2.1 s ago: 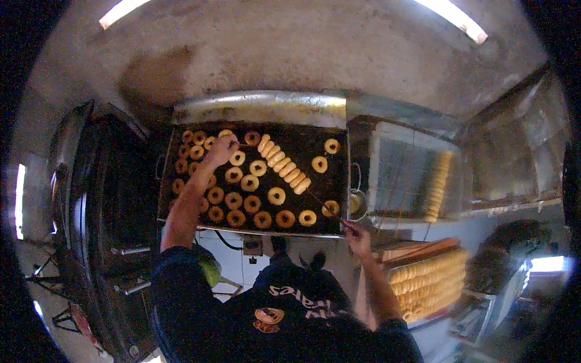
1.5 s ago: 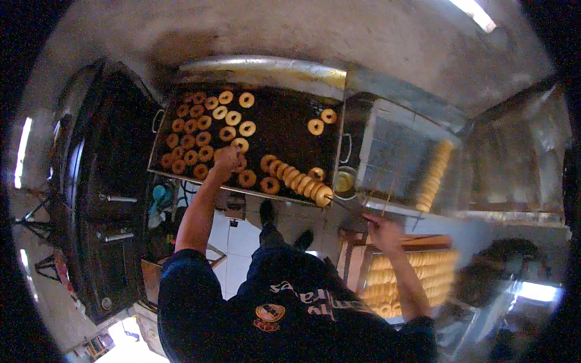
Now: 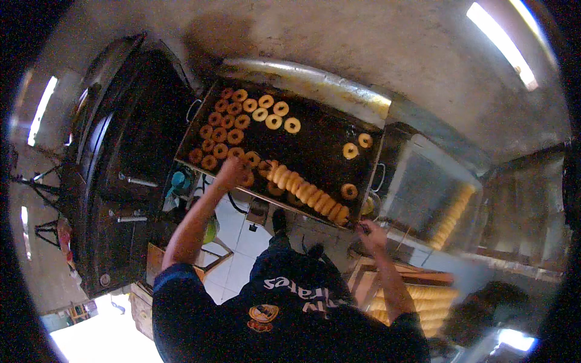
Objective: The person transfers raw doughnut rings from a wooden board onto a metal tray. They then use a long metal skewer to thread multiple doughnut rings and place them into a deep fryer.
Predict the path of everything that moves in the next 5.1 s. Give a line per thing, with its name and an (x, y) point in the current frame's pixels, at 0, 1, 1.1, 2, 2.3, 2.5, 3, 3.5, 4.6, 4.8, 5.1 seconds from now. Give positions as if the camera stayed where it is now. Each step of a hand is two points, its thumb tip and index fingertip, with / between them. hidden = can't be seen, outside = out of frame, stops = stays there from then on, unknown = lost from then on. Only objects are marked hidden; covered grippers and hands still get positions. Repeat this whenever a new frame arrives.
long doughnut skewer: (310, 196) (292, 184) (294, 183) (280, 163) (264, 138) (272, 147) (427, 197) (452, 214) (446, 210) stops
long doughnut skewer: (417, 219) (417, 219) (417, 219) (417, 219) (417, 219) (417, 219) (417, 219) (417, 219) (363, 255) (356, 249) (358, 222)
short wooden stick: (257, 167) (242, 160) (244, 159) (218, 115) (208, 98) (220, 107) (376, 142) (338, 169) (335, 191) (348, 177) (358, 156)
left hand: (251, 164)/(247, 162) (235, 156)/(233, 153) (236, 156)/(234, 153) (234, 130)/(234, 127) (199, 99)/(197, 97) (212, 106)/(210, 105) (365, 140)/(360, 138) (319, 170)/(316, 167) (332, 182)/(330, 180) (344, 169)/(341, 167) (355, 149)/(352, 146)
right hand: (363, 229)/(368, 224) (344, 213)/(346, 208) (345, 213)/(347, 209) (326, 203)/(331, 196) (314, 192)/(321, 188) (306, 198)/(313, 196) (392, 238)/(392, 240) (414, 237)/(421, 240) (365, 308)/(366, 297) (347, 304)/(351, 291) (341, 274)/(347, 265)

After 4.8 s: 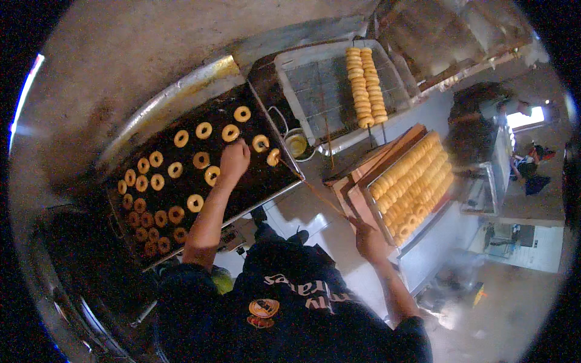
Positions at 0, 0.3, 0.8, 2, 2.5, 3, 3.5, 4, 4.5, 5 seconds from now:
long doughnut skewer: (318, 193) (298, 171) (281, 162) (240, 154) (265, 183) (253, 170) (220, 180) (215, 198) (215, 203) (191, 211)
short wooden stick: (255, 148) (246, 126) (218, 131) (176, 141) (197, 185) (185, 173) (164, 188) (164, 226) hidden hidden
left hand: (246, 147)/(242, 148) (238, 123)/(234, 124) (215, 130)/(212, 129) (168, 141)/(165, 142) (187, 188)/(184, 189) (177, 173)/(173, 175) (160, 190)/(156, 190) (159, 233)/(155, 230) (167, 231)/(163, 232) (155, 229)/(151, 228)
right hand: (362, 232)/(353, 220) (333, 216)/(329, 205) (328, 205)/(323, 192) (299, 172)/(292, 163) (334, 187)/(325, 182) (324, 177)/(317, 170) (281, 176)/(274, 169) (279, 176)/(269, 173) (269, 177)/(259, 177) (249, 186)/(241, 185)

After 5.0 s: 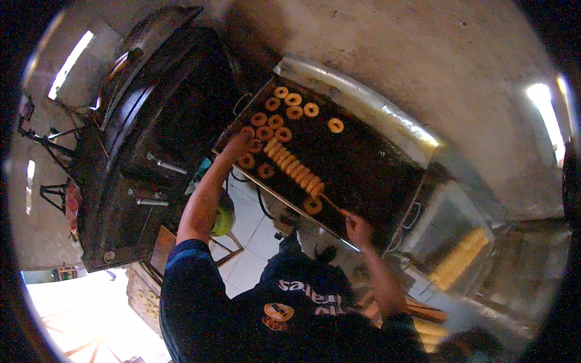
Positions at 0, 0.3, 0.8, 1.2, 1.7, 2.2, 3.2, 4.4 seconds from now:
long doughnut skewer: (307, 181) (305, 177) (303, 182) (325, 210) (295, 195) (297, 174) (309, 150) (449, 239)
short wooden stick: hidden hidden (245, 153) (263, 169) (236, 163) (245, 139) (267, 105) (393, 208)
left hand: (255, 144)/(253, 139) (245, 129)/(243, 127) (235, 150)/(233, 151) (250, 165)/(250, 162) (224, 156)/(224, 151) (239, 135)/(240, 134) (262, 100)/(258, 98) (384, 206)/(381, 202)
right hand: (349, 220)/(346, 212) (345, 216)/(343, 207) (351, 224)/(353, 220) (370, 241)/(372, 238) (344, 220)/(345, 216) (339, 216)/(344, 212) (345, 204)/(350, 198) (422, 269)/(422, 270)

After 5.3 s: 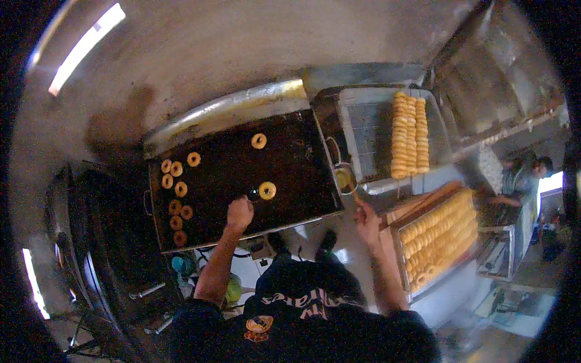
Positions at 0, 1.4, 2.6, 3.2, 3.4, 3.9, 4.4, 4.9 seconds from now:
long doughnut skewer: (350, 181) (292, 164) (230, 174) (215, 174) (217, 188) (250, 218) (230, 228) (206, 222)
short wooden stick: (253, 193) (238, 154) hidden (160, 170) (156, 187) (156, 204) (156, 222) (157, 241)
left hand: (249, 203)/(245, 202) (230, 156)/(226, 157) (166, 162)/(164, 163) (153, 168)/(153, 168) (150, 191)/(149, 190) (185, 218)/(179, 213) (166, 241)/(163, 239) (155, 244)/(155, 247)
right hand: (360, 212)/(358, 202) (337, 186)/(332, 178) (278, 191)/(277, 181) (265, 188)/(262, 182) (278, 203)/(272, 197) (302, 214)/(294, 209) (278, 214)/(269, 211) (261, 213)/(254, 209)

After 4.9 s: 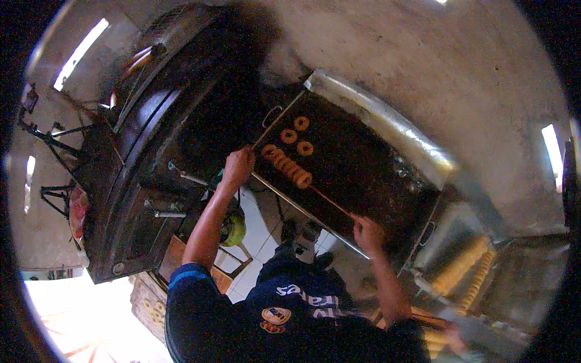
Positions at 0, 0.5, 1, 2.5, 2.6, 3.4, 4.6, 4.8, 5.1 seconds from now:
long doughnut skewer: (311, 186) (316, 180) (355, 201) (370, 147) (374, 157) (481, 289) hidden hidden hidden
short wooden stick: (258, 154) (262, 135) (296, 143) (320, 88) (326, 94) (353, 214) (208, 293) (207, 301) (202, 300)
wooden dough board: (150, 307) (150, 307) (150, 307) (150, 307) (150, 307) (150, 307) (150, 307) (150, 307) outside
left hand: (254, 155)/(250, 156) (255, 135)/(253, 134) (290, 134)/(287, 129) (316, 88)/(314, 85) (321, 95)/(319, 92) (336, 221)/(332, 220) (213, 293)/(212, 290) (211, 297)/(208, 297) (224, 329)/(222, 329)
right hand: (357, 224)/(354, 216) (355, 234)/(353, 226) (368, 238)/(369, 229) (359, 217)/(361, 217) (358, 219)/(360, 219) (442, 289)/(444, 291) (285, 268)/(289, 264) (277, 286)/(279, 283) (265, 298)/(269, 297)

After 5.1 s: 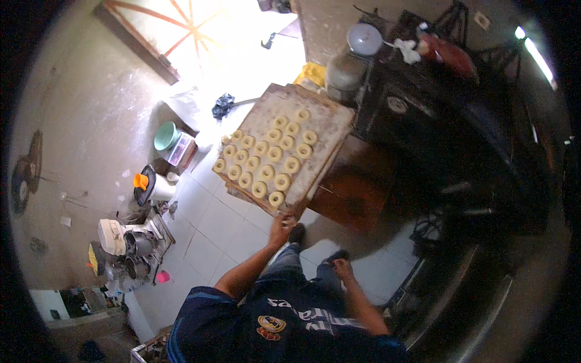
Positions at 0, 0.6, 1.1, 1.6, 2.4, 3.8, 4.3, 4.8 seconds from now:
wooden dough board: (280, 150) (291, 145) (304, 177) (348, 268) (363, 254) (372, 256) (376, 258) (381, 264)
left hand: (296, 219)/(292, 214) (221, 165)/(224, 168) (250, 219)/(255, 222) (285, 202)/(295, 193) (316, 182)/(309, 190) (339, 208)/(322, 214) (343, 214)/(328, 222) (346, 221)/(335, 230)
right hand: (335, 259)/(334, 261) (253, 214)/(250, 216) (285, 214)/(287, 213) (344, 316)/(344, 314) (391, 310)/(399, 311) (407, 285)/(414, 280) (407, 267)/(414, 261) (414, 250)/(424, 243)

